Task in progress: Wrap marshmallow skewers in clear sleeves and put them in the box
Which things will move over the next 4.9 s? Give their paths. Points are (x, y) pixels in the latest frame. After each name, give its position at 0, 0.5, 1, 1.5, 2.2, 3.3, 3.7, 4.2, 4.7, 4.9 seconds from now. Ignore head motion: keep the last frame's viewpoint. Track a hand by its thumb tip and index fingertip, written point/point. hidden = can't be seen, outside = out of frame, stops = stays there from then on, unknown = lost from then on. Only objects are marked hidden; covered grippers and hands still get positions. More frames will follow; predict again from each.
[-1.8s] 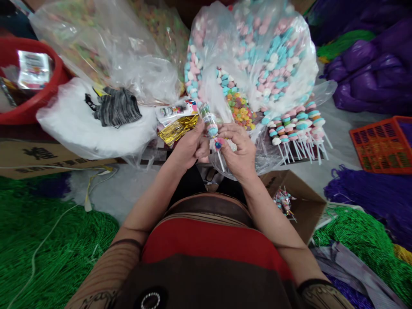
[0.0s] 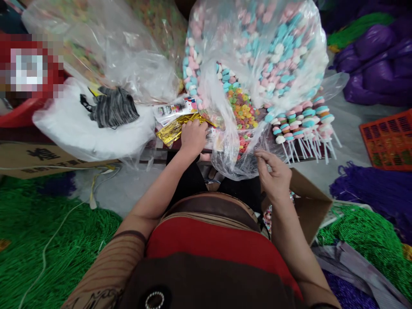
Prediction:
clear printed sleeve: (211, 136) (213, 124) (234, 144) (235, 145) (236, 146) (225, 134) (228, 132) (230, 138) (228, 140) (227, 142)
left hand: (206, 130)/(206, 131) (204, 120)/(206, 124) (232, 147)/(233, 138) (233, 147)/(218, 154) (233, 149)/(226, 150) (216, 134)/(215, 134) (217, 133)/(216, 133) (220, 136)/(218, 138) (217, 139)/(215, 143) (217, 140)/(216, 144)
right hand: (258, 158)/(252, 155) (246, 141)/(241, 137) (238, 136)/(236, 139) (234, 147)/(233, 147) (250, 136)/(250, 158) (312, 128)/(305, 129) (332, 133)/(325, 131) (323, 139)/(315, 137) (323, 120)/(314, 117) (323, 123)/(315, 121)

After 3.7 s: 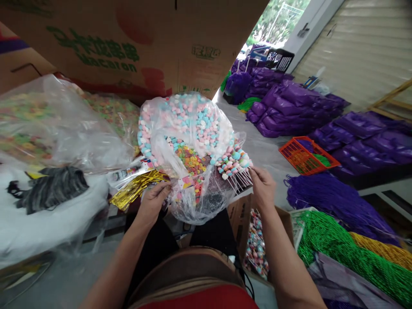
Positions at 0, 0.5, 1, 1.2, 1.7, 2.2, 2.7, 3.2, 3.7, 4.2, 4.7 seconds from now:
clear printed sleeve: (182, 184) (185, 188) (185, 189) (185, 192) (185, 192) (185, 192) (185, 192) (185, 190) (181, 183) (186, 189) (187, 194)
pastel marshmallow skewer: hidden hidden hidden hidden hidden hidden hidden hidden (228, 166) (218, 185) (214, 193)
left hand: (171, 187)/(173, 186) (174, 190)/(176, 190) (174, 191)/(175, 195) (174, 192)/(176, 196) (174, 194)/(176, 197) (175, 194)/(176, 197) (175, 194)/(177, 197) (175, 193)/(176, 195) (170, 185)/(171, 187) (174, 190)/(175, 189) (178, 194)/(179, 194)
right hand: (248, 170)/(246, 168) (242, 176)/(241, 174) (242, 161)/(238, 159) (243, 163)/(240, 161) (235, 159)/(232, 159) (230, 155)/(230, 156) (227, 156)/(227, 158) unknown

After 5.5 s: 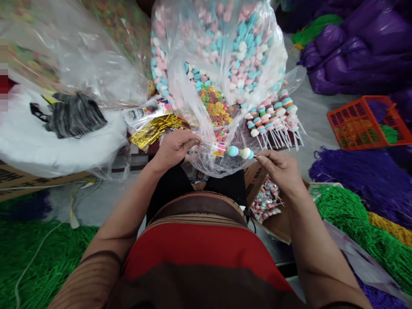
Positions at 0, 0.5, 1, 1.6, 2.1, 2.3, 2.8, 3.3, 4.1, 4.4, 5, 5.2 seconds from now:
clear printed sleeve: (209, 148) (207, 150) (207, 132) (204, 118) (241, 98) (203, 113) (204, 115) (195, 116) (181, 113) (185, 117) (192, 126) (199, 132)
pastel marshmallow skewer: (232, 151) (226, 155) (224, 148) (220, 142) (227, 140) (214, 144) (212, 142) (206, 132) (206, 136) (206, 137) (209, 143) (210, 146)
left hand: (200, 141)/(200, 143) (189, 134)/(212, 132) (218, 151)/(217, 134) (228, 136)/(231, 121) (234, 157)/(232, 128) (225, 130)/(228, 105) (235, 127)/(219, 125) (232, 150)/(229, 128) (177, 93)/(196, 98) (189, 102)/(202, 103) (206, 118)/(215, 130) (209, 119)/(218, 130)
right hand: (255, 156)/(253, 158) (243, 163)/(241, 165) (237, 163)/(233, 163) (231, 161)/(225, 161) (229, 163)/(222, 162) (225, 164)/(220, 162) (225, 162)/(217, 169) (227, 162)/(220, 167) (226, 163)/(218, 171) (220, 164)/(218, 163) (228, 164)/(219, 169) (225, 164)/(217, 172)

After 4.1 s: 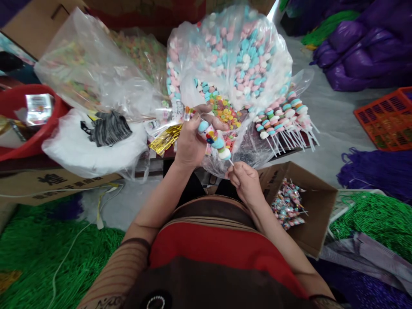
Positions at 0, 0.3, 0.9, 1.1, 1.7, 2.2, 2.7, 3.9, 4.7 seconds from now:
clear printed sleeve: (192, 120) (196, 123) (201, 130) (207, 135) (222, 135) (225, 131) (216, 140) (231, 130) (224, 129)
pastel marshmallow skewer: (214, 139) (215, 139) (217, 145) (219, 147) (226, 148) (229, 146) (225, 149) (231, 139) (228, 138)
left hand: (188, 104)/(204, 107) (198, 111)/(210, 111) (213, 122)/(222, 133) (215, 123)/(224, 132) (241, 132)/(234, 130) (217, 122)/(223, 98) (202, 100)/(220, 101) (254, 142)/(244, 133) (229, 124)/(233, 110)
right hand: (235, 163)/(227, 172) (229, 164)/(227, 164) (236, 164)/(228, 170) (233, 164)/(226, 172) (237, 161)/(228, 169) (242, 164)/(235, 169) (239, 165)/(233, 170) (239, 161)/(235, 166) (239, 158)/(231, 161)

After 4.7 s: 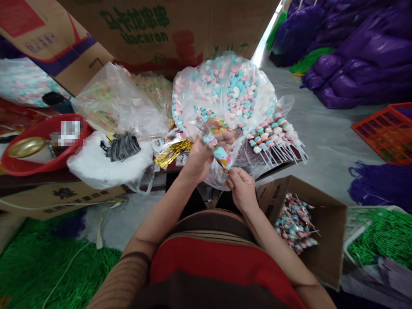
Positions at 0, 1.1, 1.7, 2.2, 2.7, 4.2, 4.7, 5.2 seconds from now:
clear printed sleeve: (216, 145) (222, 133) (213, 135) (207, 139) (225, 160) (158, 138) (172, 137) (185, 136)
pastel marshmallow skewer: (220, 152) (222, 137) (215, 140) (207, 142) (224, 163) (159, 140) (172, 139) (185, 137)
gold twist tie: hidden hidden hidden hidden hidden (189, 147) (180, 150) (185, 153)
left hand: (214, 141)/(221, 130) (225, 162)/(228, 168) (224, 166)/(217, 168) (224, 155)/(229, 156) (220, 178)/(225, 193) (163, 146)/(167, 155) unknown
right hand: (231, 169)/(226, 173) (228, 169)/(223, 176) (223, 168)/(220, 176) (216, 172)/(213, 178) (227, 165)/(218, 156) (190, 147)/(190, 150) (182, 149)/(184, 152) (185, 153)/(186, 156)

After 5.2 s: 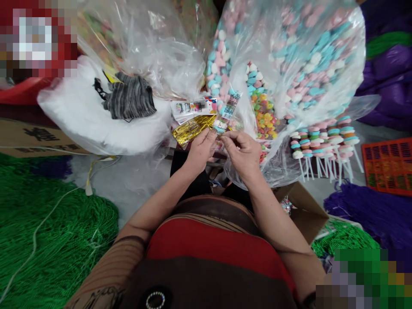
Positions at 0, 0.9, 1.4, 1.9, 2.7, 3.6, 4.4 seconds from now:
clear printed sleeve: (227, 110) (243, 115) (246, 118) (246, 147) (230, 156) (288, 201) hidden
pastel marshmallow skewer: (226, 112) (240, 119) (245, 122) (246, 148) (232, 157) (290, 201) hidden
gold twist tie: (218, 135) (230, 137) (240, 142) (255, 153) (249, 163) hidden hidden
left hand: (219, 126)/(215, 139) (232, 132)/(229, 146) (241, 138)/(244, 126) (245, 136)/(252, 172) (225, 116)/(253, 152) (273, 185)/(292, 182) (219, 128)/(218, 134)
right hand: (221, 136)/(219, 139) (233, 135)/(230, 142) (241, 144)/(236, 147) (260, 152)/(253, 153) (254, 160)/(246, 160) (309, 199)/(303, 197) (307, 190)/(301, 185)

